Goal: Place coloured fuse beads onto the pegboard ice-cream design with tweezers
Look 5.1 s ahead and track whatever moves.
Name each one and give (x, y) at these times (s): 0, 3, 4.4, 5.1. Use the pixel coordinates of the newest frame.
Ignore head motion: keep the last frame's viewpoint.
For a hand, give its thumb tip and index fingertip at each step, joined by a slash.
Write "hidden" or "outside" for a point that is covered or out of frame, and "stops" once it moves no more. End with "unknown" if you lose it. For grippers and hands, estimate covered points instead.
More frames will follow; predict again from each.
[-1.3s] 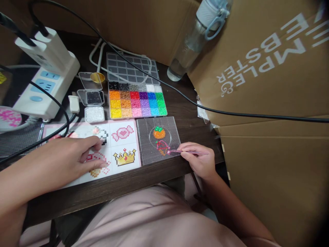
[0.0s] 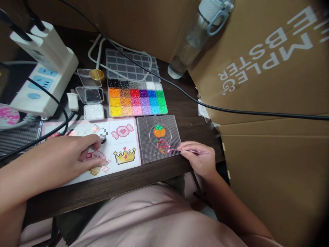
pink tweezers: (188, 151) (190, 149) (174, 87) (163, 83)
right hand: (181, 150)/(180, 152) (182, 150)/(181, 150) (162, 89)/(163, 89) (155, 81)/(156, 83)

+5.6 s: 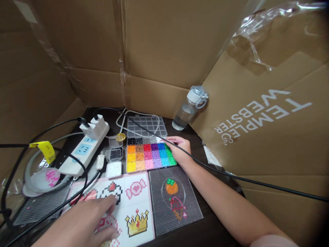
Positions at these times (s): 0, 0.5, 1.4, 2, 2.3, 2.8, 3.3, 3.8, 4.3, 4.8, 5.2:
pink tweezers: (171, 140) (171, 140) (193, 160) (207, 215) (208, 218) (208, 219) (208, 218) (212, 212) (210, 207) (210, 203) (210, 203)
left hand: (113, 225)/(110, 221) (113, 225)/(111, 220) (115, 221)/(112, 216) (115, 221)/(107, 214) (115, 222)/(107, 213) (116, 219)/(106, 215) (116, 219)/(106, 215) (118, 219)/(108, 213) (115, 229)/(112, 213) (115, 230)/(112, 212) (115, 229)/(110, 215)
right hand: (163, 140)/(164, 140) (163, 140)/(164, 140) (185, 159)/(185, 157) (200, 215)/(200, 217) (200, 217)/(200, 221) (199, 217)/(199, 221) (199, 217)/(199, 220) (204, 214)/(205, 212) (205, 212)/(207, 206) (205, 207)/(206, 202) (203, 207)/(206, 203)

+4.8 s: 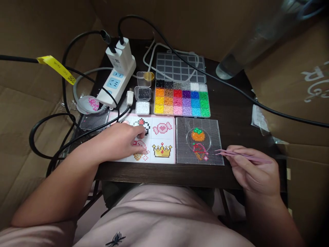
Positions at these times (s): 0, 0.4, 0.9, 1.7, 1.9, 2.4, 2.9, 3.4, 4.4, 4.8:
pink tweezers: (243, 154) (244, 154) (241, 153) (247, 154) (252, 153) (256, 146) (255, 142) (245, 144) (240, 108) (231, 94)
left hand: (144, 149)/(141, 139) (144, 148)/(140, 140) (144, 147)/(140, 140) (144, 141)/(141, 139) (143, 138)/(139, 140) (135, 129)/(121, 136) (143, 130)/(127, 143) (142, 144)/(129, 148) (142, 142)/(134, 145) (166, 148)/(156, 151)
right hand: (233, 156)/(237, 152) (233, 155)/(238, 153) (232, 155)/(237, 152) (240, 154)/(243, 150) (253, 154)/(255, 150) (260, 145)/(254, 143) (258, 139)/(251, 138) (249, 138)/(241, 142) (240, 108)/(239, 107) (222, 90)/(219, 92)

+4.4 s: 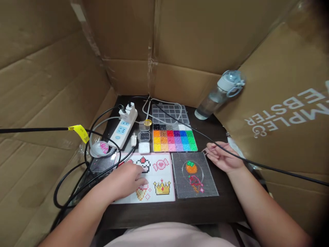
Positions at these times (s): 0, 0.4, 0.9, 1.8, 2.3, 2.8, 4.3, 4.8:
pink tweezers: (215, 148) (205, 140) (203, 141) (207, 136) (189, 136) (180, 143) (183, 139) (211, 158)
left hand: (146, 180)/(139, 185) (167, 186)/(159, 189) (184, 192)/(175, 164) (181, 189)/(178, 167) (180, 189)/(178, 167) (179, 189)/(178, 167) (179, 189)/(178, 166) (179, 186)/(177, 166)
right hand: (214, 148)/(214, 147) (199, 138)/(198, 138) (198, 138)/(197, 138) (209, 129)/(202, 133) (183, 134)/(180, 134) (175, 141)/(172, 143) (180, 136)/(176, 139) (212, 156)/(208, 156)

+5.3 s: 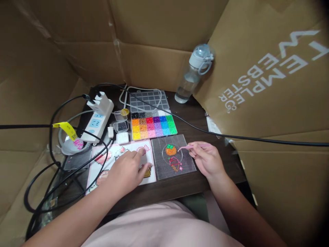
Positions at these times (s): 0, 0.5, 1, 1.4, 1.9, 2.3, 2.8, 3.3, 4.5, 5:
pink tweezers: (191, 147) (192, 151) (188, 156) stops
left hand: (147, 162)/(144, 152) (146, 164)/(142, 151) (144, 170)/(143, 151) (144, 172)/(143, 151) (146, 172)/(145, 151) (146, 172)/(144, 152) (147, 172)/(145, 153) (151, 172)/(148, 151) stops
right hand: (193, 145)/(191, 145) (192, 149)/(188, 150) (187, 155)/(183, 157) (185, 154)/(181, 157) (185, 154)/(181, 157) (184, 154)/(181, 157) (185, 154)/(182, 157) (184, 154)/(181, 157) stops

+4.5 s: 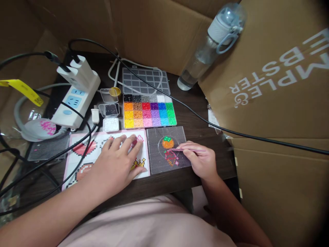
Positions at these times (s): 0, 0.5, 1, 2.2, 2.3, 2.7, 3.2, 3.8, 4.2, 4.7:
pink tweezers: (187, 150) (188, 149) (187, 152) (192, 134) (186, 126) (155, 115) (156, 118) (155, 118) (162, 115) (190, 143)
right hand: (184, 149)/(179, 150) (183, 148)/(178, 150) (182, 150)/(177, 153) (186, 133)/(183, 130) (181, 126)/(178, 125) (150, 115)/(148, 116) (152, 118)/(149, 119) (151, 118)/(149, 119) (156, 114)/(152, 116) (186, 141)/(180, 141)

